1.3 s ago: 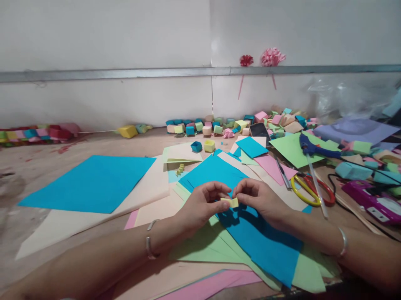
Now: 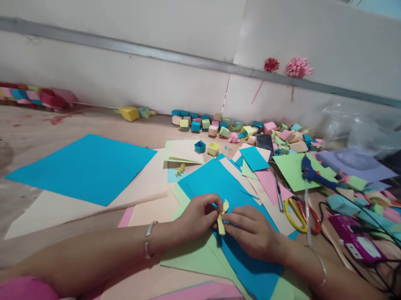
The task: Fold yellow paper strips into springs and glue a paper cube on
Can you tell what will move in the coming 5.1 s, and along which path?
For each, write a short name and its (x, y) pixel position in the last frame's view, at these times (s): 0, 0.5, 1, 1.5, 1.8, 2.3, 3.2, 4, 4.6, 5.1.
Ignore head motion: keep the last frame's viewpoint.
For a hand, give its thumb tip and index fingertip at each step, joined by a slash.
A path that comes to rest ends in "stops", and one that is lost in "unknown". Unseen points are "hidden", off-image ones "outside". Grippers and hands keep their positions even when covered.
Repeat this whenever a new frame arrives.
folded yellow paper strip: (222, 218) (220, 210) (218, 210) (219, 210) (219, 210) (219, 208) (220, 209) stops
blue hot glue gun: (313, 173) (313, 173) (305, 168) (365, 153) (365, 157) (330, 181) (262, 227) (262, 230) stops
light green paper square: (300, 171) (300, 171) (300, 171) (314, 157) (308, 170) stops
left hand: (221, 214)/(222, 216) (221, 210)/(216, 219) (220, 211)/(216, 218) (223, 210)/(217, 219) (221, 210)/(217, 220) (207, 214)/(217, 218) stops
right hand: (234, 231)/(223, 229) (292, 178)/(283, 173) (324, 180)/(312, 161) (354, 167)/(359, 156) (361, 166)/(370, 161) unknown

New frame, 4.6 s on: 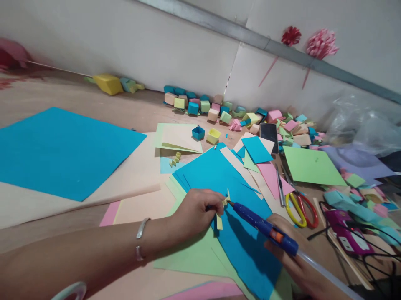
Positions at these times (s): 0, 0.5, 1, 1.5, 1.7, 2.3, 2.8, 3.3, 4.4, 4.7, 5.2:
folded yellow paper strip: (222, 208) (223, 208) (223, 210) (228, 195) (232, 189) (259, 192) (259, 187) (260, 187) (253, 191) (253, 190) (252, 187)
blue hot glue gun: (265, 228) (265, 228) (266, 228) (320, 196) (293, 178) (299, 184) (293, 183) (291, 182) (290, 181) (288, 181) (280, 178)
left hand: (207, 212)/(223, 220) (208, 212)/(223, 220) (210, 212)/(223, 220) (219, 203)/(226, 204) (224, 198)/(225, 183) (248, 193)/(261, 179) (243, 192)/(257, 178) (249, 194)/(251, 193) (249, 196)/(248, 198) (245, 191)/(245, 195) (241, 188)/(247, 191)
right hand: (266, 239)/(266, 238) (266, 240)/(269, 243) (268, 239)/(272, 244) (293, 213)/(289, 210) (272, 199)/(273, 190) (255, 194)/(269, 168) (257, 191)/(265, 170) (255, 191)/(267, 169) (262, 189)/(264, 172) (264, 188)/(261, 175) (257, 191)/(257, 177)

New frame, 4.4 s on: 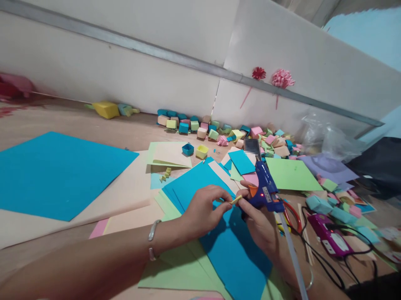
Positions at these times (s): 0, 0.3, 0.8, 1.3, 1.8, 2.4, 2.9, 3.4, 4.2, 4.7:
folded yellow paper strip: (236, 200) (236, 199) (235, 196) (220, 177) (218, 176) (220, 177) (221, 180) (221, 178) (234, 202) (233, 204)
blue hot glue gun: (266, 188) (264, 188) (259, 186) (262, 190) (258, 196) (254, 195) (253, 195) (257, 194) (264, 192) (262, 194)
left hand: (232, 205)/(232, 207) (229, 201)/(229, 204) (225, 198)/(230, 201) (215, 185)/(217, 185) (209, 186)/(215, 186) (212, 185)/(216, 186) (212, 187)/(218, 189) (216, 186)/(218, 185) (230, 204)/(230, 198) (234, 208)/(232, 208)
right hand: (243, 197)/(245, 182) (244, 196)/(243, 185) (239, 200)/(240, 187) (250, 196)/(252, 199) (247, 199)/(251, 201) stops

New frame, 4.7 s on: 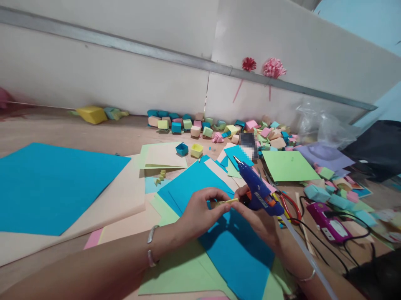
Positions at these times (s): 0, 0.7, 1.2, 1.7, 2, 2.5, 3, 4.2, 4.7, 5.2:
folded yellow paper strip: (230, 202) (229, 204) (227, 205) (226, 194) (220, 194) (214, 188) (216, 191) (228, 202) (229, 206) (228, 206)
blue hot glue gun: (258, 189) (253, 198) (252, 198) (259, 181) (257, 172) (269, 171) (279, 172) (282, 175) stops
left hand: (232, 206)/(229, 206) (229, 205)/(227, 209) (231, 206)/(227, 210) (228, 196)/(222, 201) (224, 193)/(218, 197) (216, 190)/(211, 193) (218, 192)/(213, 195) (229, 207)/(229, 207) (231, 210)/(231, 212) (230, 207)/(228, 208)
right hand: (234, 200)/(239, 198) (232, 205)/(236, 202) (232, 205)/(238, 201) (246, 191)/(246, 185) (258, 182)/(255, 173) (276, 179)/(274, 168) (278, 174)/(277, 166) (233, 199)/(233, 202) (228, 206)/(231, 209) (232, 205)/(233, 210)

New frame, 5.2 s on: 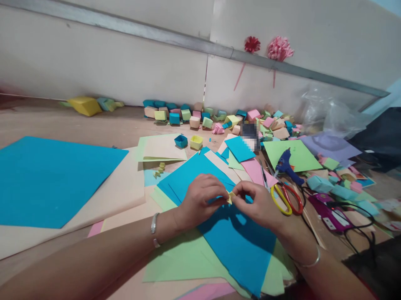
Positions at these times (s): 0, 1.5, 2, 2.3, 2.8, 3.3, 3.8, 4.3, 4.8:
left hand: (231, 199)/(229, 200) (235, 204)/(229, 204) (232, 197)/(230, 194) (227, 195)/(227, 187) (229, 197)/(230, 181) (229, 187)/(224, 186) (230, 199)/(231, 188) (230, 201)/(232, 184) (227, 200)/(229, 184)
right hand: (233, 197)/(234, 201) (235, 204)/(230, 208) (233, 195)/(233, 197) (232, 201)/(230, 187) (234, 196)/(231, 175) (227, 198)/(230, 195) (232, 190)/(232, 186) (238, 195)/(233, 198) (234, 199)/(229, 197)

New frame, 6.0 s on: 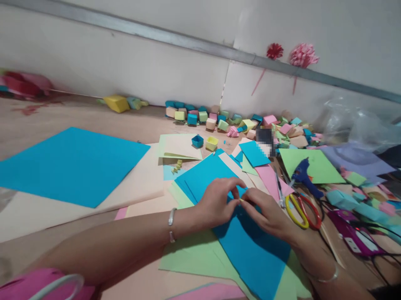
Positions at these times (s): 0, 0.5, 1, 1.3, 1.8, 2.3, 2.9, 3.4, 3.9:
folded yellow paper strip: (241, 201) (247, 205) (249, 193) (247, 192) (238, 194) (234, 193) stops
left hand: (239, 201)/(245, 189) (247, 217)/(251, 199) (247, 198)/(248, 193) (245, 196)/(247, 191) (237, 197)/(238, 188) (226, 193)/(228, 197) (229, 191)/(227, 198) (220, 193)/(225, 201) unknown
right hand: (244, 203)/(247, 210) (249, 204)/(258, 220) (257, 190)/(250, 210) (253, 192)/(250, 190) (244, 198)/(242, 199) (244, 199)/(239, 202) (243, 195)/(237, 198) (245, 200)/(237, 201) (249, 201)/(241, 204)

